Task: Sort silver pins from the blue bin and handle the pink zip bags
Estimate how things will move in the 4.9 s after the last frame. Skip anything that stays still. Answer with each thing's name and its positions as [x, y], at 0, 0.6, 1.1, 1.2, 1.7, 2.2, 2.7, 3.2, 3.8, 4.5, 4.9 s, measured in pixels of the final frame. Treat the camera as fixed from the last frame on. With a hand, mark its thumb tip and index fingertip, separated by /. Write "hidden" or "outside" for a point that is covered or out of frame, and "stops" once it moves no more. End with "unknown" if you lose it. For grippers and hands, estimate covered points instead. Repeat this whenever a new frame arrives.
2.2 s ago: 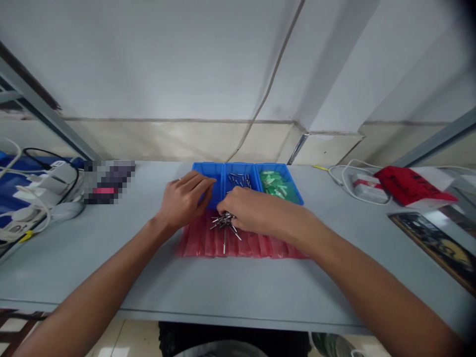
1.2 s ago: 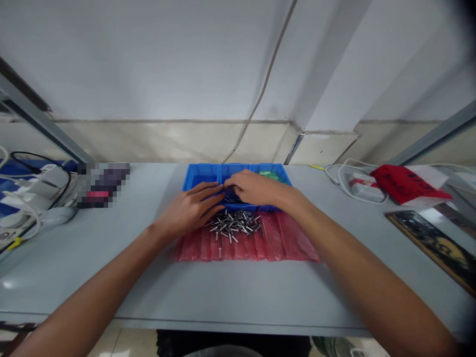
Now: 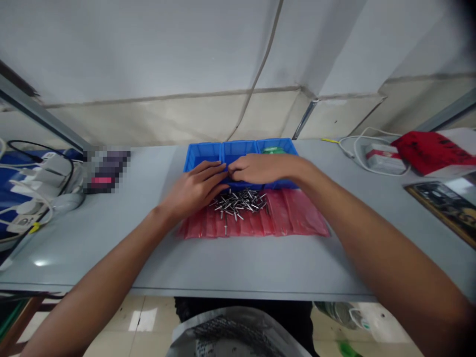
bunch of silver pins: [240, 175] [251, 175] hidden hidden hidden hidden hidden hidden hidden hidden hidden
bunch of silver pins: hidden hidden hidden [247, 176] [247, 176] [236, 174] [232, 174] [235, 173] [235, 180] hidden hidden
right hand: [233, 174]/[233, 183] [258, 178]/[245, 183] [249, 177]/[237, 183] [250, 160]/[235, 167] [248, 155]/[240, 160] [249, 169]/[241, 179] [239, 171]/[231, 177] [241, 177]/[237, 185] [238, 190]/[231, 191] [244, 170]/[240, 174] [243, 164]/[235, 170]

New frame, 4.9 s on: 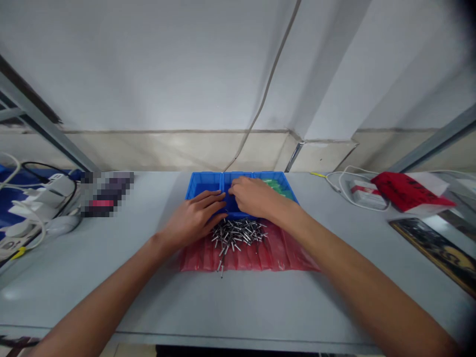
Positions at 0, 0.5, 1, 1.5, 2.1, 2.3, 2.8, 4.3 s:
bunch of silver pins: hidden hidden hidden hidden [229, 204] [229, 204] [233, 213] hidden
right hand: [241, 195]/[233, 198] [241, 201]/[236, 205] [238, 206]/[235, 212] [232, 206]/[232, 214] [233, 208]/[228, 215] [233, 207]/[232, 216] [240, 215]/[231, 220] [237, 196]/[231, 196]

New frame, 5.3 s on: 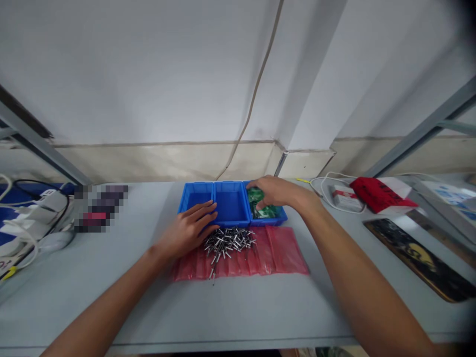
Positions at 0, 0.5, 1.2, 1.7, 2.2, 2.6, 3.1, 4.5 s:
single silver pin: hidden hidden hidden [256, 229] [253, 258] stops
left hand: [217, 225]/[219, 214] [218, 225]/[218, 214] [218, 224]/[219, 215] [218, 224]/[218, 215] [215, 222]/[217, 215] [239, 260]/[236, 245] [230, 291]/[250, 272] [239, 260]/[249, 249]
right hand: [259, 210]/[247, 189] [258, 211]/[259, 214] [253, 207]/[256, 214] [253, 226]/[256, 229] [251, 234]/[243, 235] [256, 219]/[253, 219] [270, 214]/[248, 188] [262, 208]/[251, 199]

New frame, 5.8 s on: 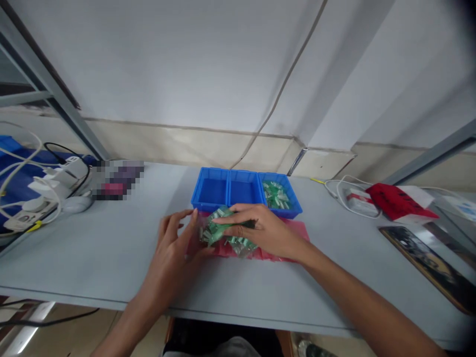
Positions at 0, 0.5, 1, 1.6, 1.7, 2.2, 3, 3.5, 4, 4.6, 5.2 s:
green bag of small parts: [210, 229] [207, 230] [203, 229] [204, 233] [203, 240] [215, 235] [207, 223] [208, 227] [208, 233] [212, 221] [209, 223]
green bag of small parts: [239, 239] [243, 243] [260, 210] [256, 216] [249, 226] [241, 232] [229, 238] [228, 232] [233, 230] [235, 233] [226, 236]
left hand: [205, 240]/[202, 212] [207, 250]/[206, 217] [202, 253]/[214, 237] [210, 242]/[212, 214] [220, 238]/[216, 206] [236, 230]/[228, 218] [213, 237]/[207, 224] [215, 231]/[207, 218] [222, 231]/[213, 217] [232, 239]/[219, 223] [221, 232]/[213, 220]
right hand: [220, 234]/[210, 223] [229, 229]/[216, 227] [258, 202]/[251, 201] [255, 211]/[250, 205] [250, 220]/[243, 215] [243, 222]/[241, 223] [238, 225]/[239, 232] [240, 229]/[234, 215] [240, 224]/[240, 203] [233, 234]/[228, 238] [234, 238]/[237, 237]

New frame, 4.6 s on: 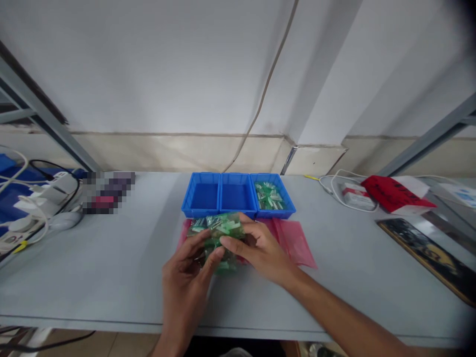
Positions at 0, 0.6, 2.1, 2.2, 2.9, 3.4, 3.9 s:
green bag of small parts: [202, 228] [199, 230] [194, 230] [194, 231] [190, 249] stops
green bag of small parts: [225, 239] [215, 243] [215, 240] [215, 241] [214, 246] stops
left hand: [222, 246]/[210, 229] [209, 239]/[204, 227] [209, 266]/[217, 243] [208, 267]/[214, 242] [223, 213]/[229, 197] [219, 204]/[222, 193] [215, 198]/[218, 198]
right hand: [221, 240]/[218, 244] [223, 244]/[227, 243] [221, 231]/[216, 230] [221, 234]/[216, 230] [263, 205]/[250, 186] [273, 188]/[262, 184] [275, 174]/[264, 173]

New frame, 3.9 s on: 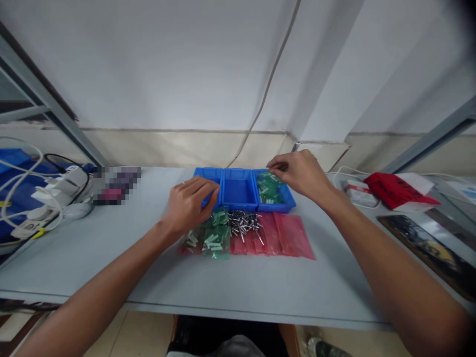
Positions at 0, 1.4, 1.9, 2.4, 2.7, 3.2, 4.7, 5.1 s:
green bag of small parts: [269, 186] [228, 186] [234, 185] [231, 188] [232, 193] [233, 207] [245, 232] [245, 232]
left hand: [217, 191]/[220, 191] [226, 188]/[225, 186] [229, 194]/[227, 183] [228, 190]/[226, 183] [225, 188]/[219, 191] [218, 183]/[213, 170] [239, 226]/[241, 223] [237, 223]/[238, 221]
right hand: [276, 169]/[266, 169] [234, 185]/[227, 184] [239, 188]/[234, 172] [234, 197]/[228, 172] [233, 201]/[228, 173] [240, 205]/[234, 191] [277, 181]/[266, 178] [261, 190]/[257, 189]

